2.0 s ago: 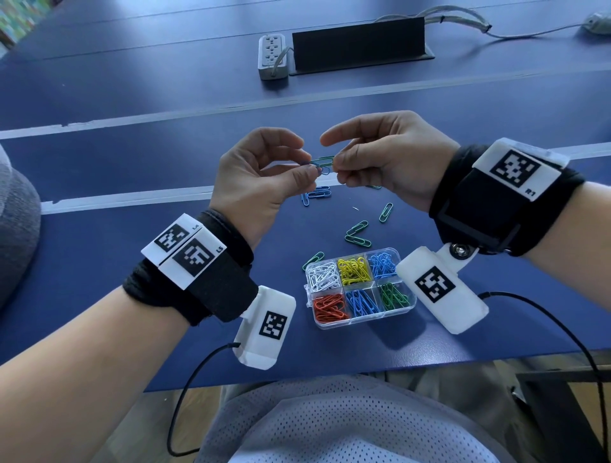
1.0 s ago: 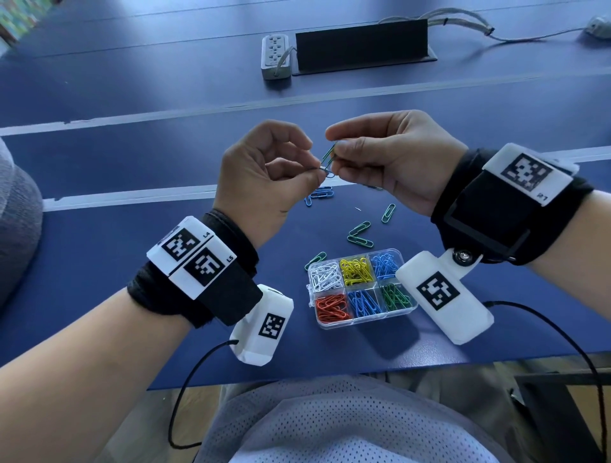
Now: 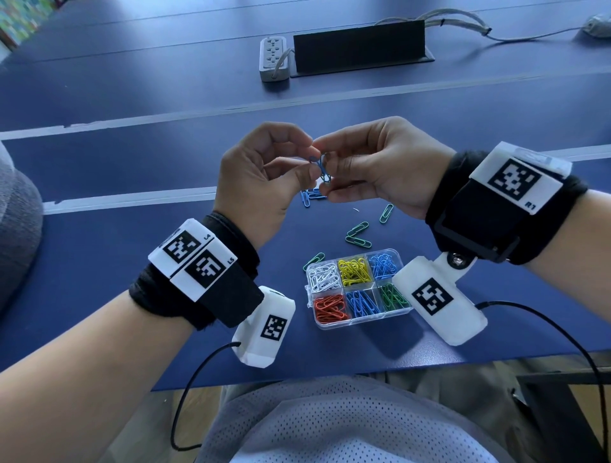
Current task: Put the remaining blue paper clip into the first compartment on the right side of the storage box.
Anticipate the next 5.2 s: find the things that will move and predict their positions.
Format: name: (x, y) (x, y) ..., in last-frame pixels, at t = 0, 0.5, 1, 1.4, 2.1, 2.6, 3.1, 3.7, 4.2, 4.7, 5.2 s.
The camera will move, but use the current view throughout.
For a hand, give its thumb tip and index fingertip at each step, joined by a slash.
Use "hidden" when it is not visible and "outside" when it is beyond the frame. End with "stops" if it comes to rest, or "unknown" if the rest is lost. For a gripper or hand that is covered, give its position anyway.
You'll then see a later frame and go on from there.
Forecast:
green paper clip: (324, 166) (323, 159) (327, 157) (326, 155) (325, 186) (327, 184) (329, 184) (324, 163) (322, 173) (328, 170) (323, 163)
left hand: (321, 176)/(310, 146) (308, 164)/(298, 146) (302, 162)/(300, 146) (308, 167)/(303, 150) (310, 192)/(309, 175) (312, 189)/(308, 177) (311, 170)/(305, 150) (311, 169)/(310, 148) (311, 165)/(318, 161) (313, 164)/(318, 161) (309, 165)/(314, 159)
right hand: (321, 163)/(307, 155) (332, 157)/(326, 149) (336, 153)/(329, 147) (334, 151)/(330, 145) (331, 179)/(322, 187) (335, 179)/(324, 189) (332, 176)/(325, 179) (325, 171)/(323, 162) (329, 170)/(315, 169) (340, 165)/(319, 169) (334, 161)/(330, 151)

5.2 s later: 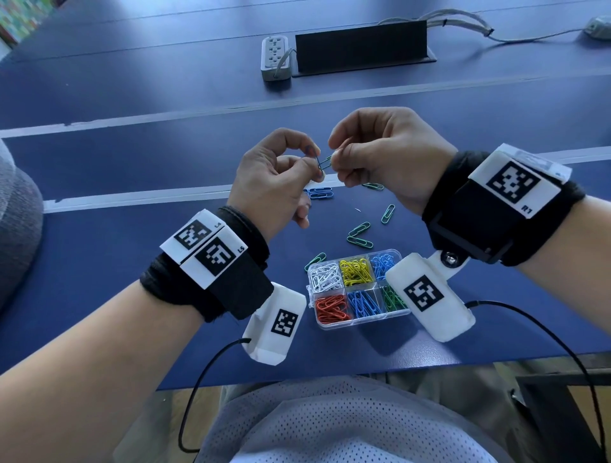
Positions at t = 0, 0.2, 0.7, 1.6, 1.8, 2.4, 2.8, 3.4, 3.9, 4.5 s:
green paper clip: (326, 162) (328, 156) (332, 155) (332, 160) (350, 181) (354, 213) hidden hidden hidden hidden
blue paper clip: (319, 166) (321, 165) (326, 170) (310, 179) (308, 180) hidden hidden hidden hidden hidden
green paper clip: (360, 242) (360, 242) (360, 242) (360, 242) (360, 242) (360, 242) (360, 242) (359, 235) (356, 229) hidden
blue paper clip: hidden hidden hidden hidden hidden hidden (284, 195) (290, 198) (296, 188) hidden
left hand: (311, 165)/(316, 158) (312, 168)/(313, 164) (322, 181)/(330, 171) (303, 158)/(294, 165) (302, 179)/(304, 175) (302, 216)/(317, 210) (262, 179)/(286, 187) (288, 195)/(287, 198) (292, 182)/(308, 187) (319, 198)/(301, 199)
right hand: (336, 161)/(333, 151) (335, 157)/(336, 146) (342, 150)/(341, 140) (341, 160)/(327, 153) (360, 175)/(342, 179) (360, 210)/(335, 210) (367, 197)/(356, 217) (353, 224)/(352, 228) (358, 227)/(347, 221) (363, 189)/(357, 206)

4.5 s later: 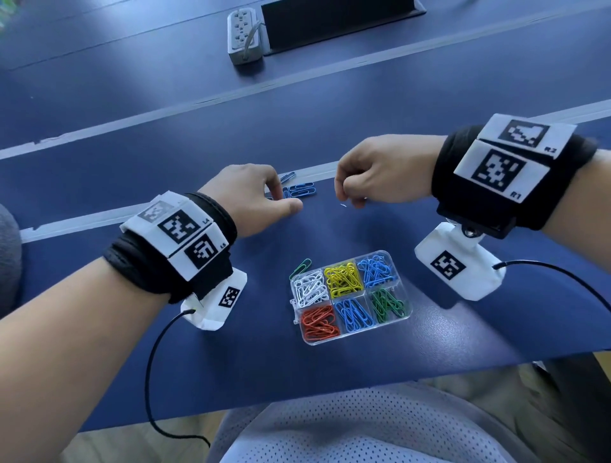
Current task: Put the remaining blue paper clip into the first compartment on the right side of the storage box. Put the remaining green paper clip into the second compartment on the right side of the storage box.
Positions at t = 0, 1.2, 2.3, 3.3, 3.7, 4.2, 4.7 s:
green paper clip: (373, 204) (373, 204) (373, 204) (373, 204) (373, 204) (368, 194) (356, 194)
green paper clip: hidden hidden (258, 207) (258, 207) (260, 204) (262, 200) (265, 197)
left hand: (299, 198)/(280, 200) (303, 188)/(294, 205) (372, 310)/(390, 306) (365, 294)/(383, 285) (307, 207)/(309, 200) (262, 199)/(262, 192) (260, 199)/(264, 203)
right hand: (343, 185)/(339, 204) (364, 186)/(360, 200) (385, 301)/(384, 311) (388, 285)/(384, 292) (377, 177)/(373, 181) (378, 184)/(379, 188) (366, 191)/(363, 195)

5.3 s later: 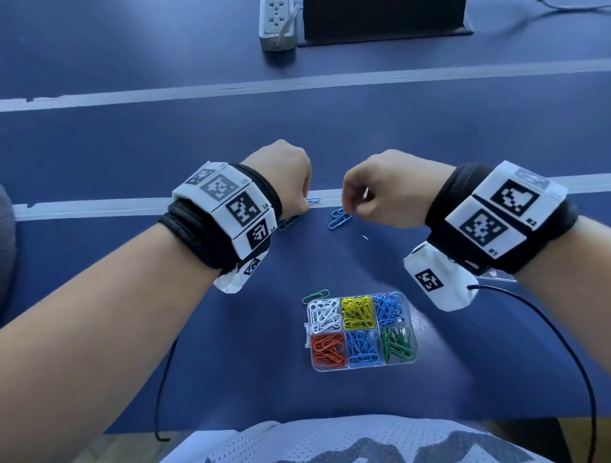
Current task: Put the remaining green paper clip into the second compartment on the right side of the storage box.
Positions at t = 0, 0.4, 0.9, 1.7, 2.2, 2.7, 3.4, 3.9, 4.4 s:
blue paper clip: (339, 221) (339, 221) (339, 221) (339, 221) (345, 215) (353, 207) hidden hidden hidden
left hand: (302, 197)/(304, 203) (309, 198)/(322, 195) (288, 176)/(295, 184) (344, 232)/(333, 217) (343, 216)/(332, 217) (343, 227)/(348, 214) (373, 295)/(400, 306) (374, 339)/(412, 321) (369, 338)/(412, 311)
right hand: (358, 200)/(344, 212) (346, 212)/(340, 218) (346, 212)/(338, 211) (367, 177)/(362, 177) (416, 186)/(393, 193) (394, 208)/(379, 205) (402, 349)/(386, 346) (406, 348)/(397, 341) (407, 350)/(395, 339)

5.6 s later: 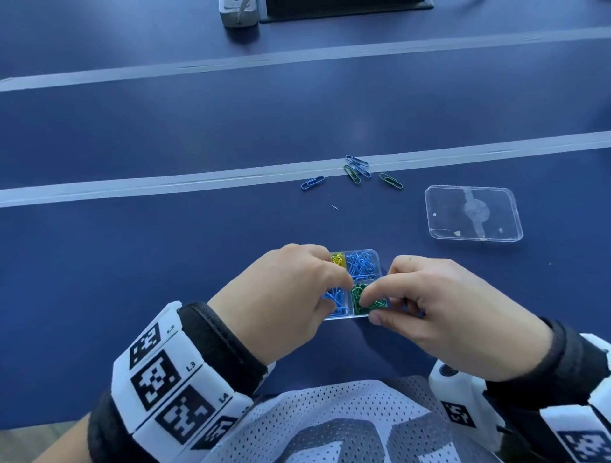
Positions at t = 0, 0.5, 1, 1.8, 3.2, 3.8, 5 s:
green paper clip: (287, 261) (287, 261) (291, 232) (322, 215) hidden hidden hidden
green paper clip: (352, 175) (352, 175) (352, 175) (352, 175) (339, 187) hidden hidden
left hand: (342, 293)/(366, 282) (275, 220)/(281, 217) (288, 229)/(286, 234) (327, 216)/(323, 210) (359, 265)/(379, 270) (341, 231)/(336, 233) (313, 177)/(309, 165)
right hand: (360, 315)/(349, 308) (379, 263)/(381, 260) (386, 179)/(386, 184) (386, 163)/(367, 168) (346, 184)/(351, 184) (383, 234)/(367, 232) (368, 167)/(351, 168)

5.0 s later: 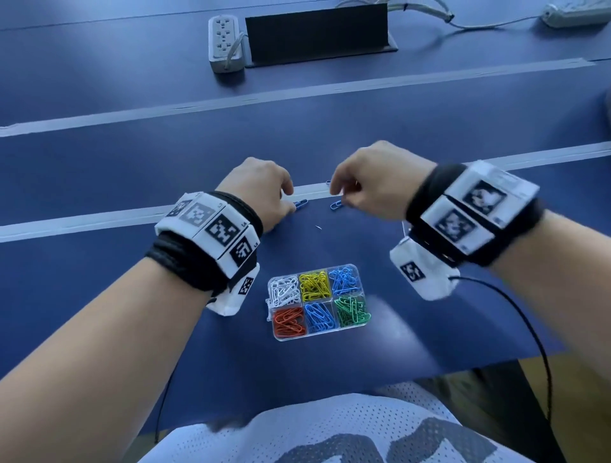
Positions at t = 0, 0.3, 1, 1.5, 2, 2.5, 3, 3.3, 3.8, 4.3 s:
blue paper clip: (299, 204) (301, 205) (306, 208) (310, 202) (309, 210) (294, 241) hidden hidden hidden hidden
blue paper clip: hidden hidden (331, 190) (323, 200) (328, 233) (334, 280) hidden hidden hidden hidden
left hand: (297, 200)/(293, 190) (287, 200)/(293, 206) (306, 206)/(301, 207) (302, 204)/(301, 198) (303, 219)/(294, 206) (280, 246)/(292, 246) (313, 302)/(332, 304) (324, 311)/(329, 313) (331, 307)/(335, 303) (329, 314)/(328, 300)
right hand: (345, 190)/(330, 191) (338, 206)/(341, 207) (336, 188)/(339, 182) (330, 203)/(335, 199) (331, 301)/(323, 299) (331, 289)/(322, 282) (343, 273)/(324, 272) (351, 282)/(340, 285) (342, 311)/(330, 305) (342, 312)/(334, 318)

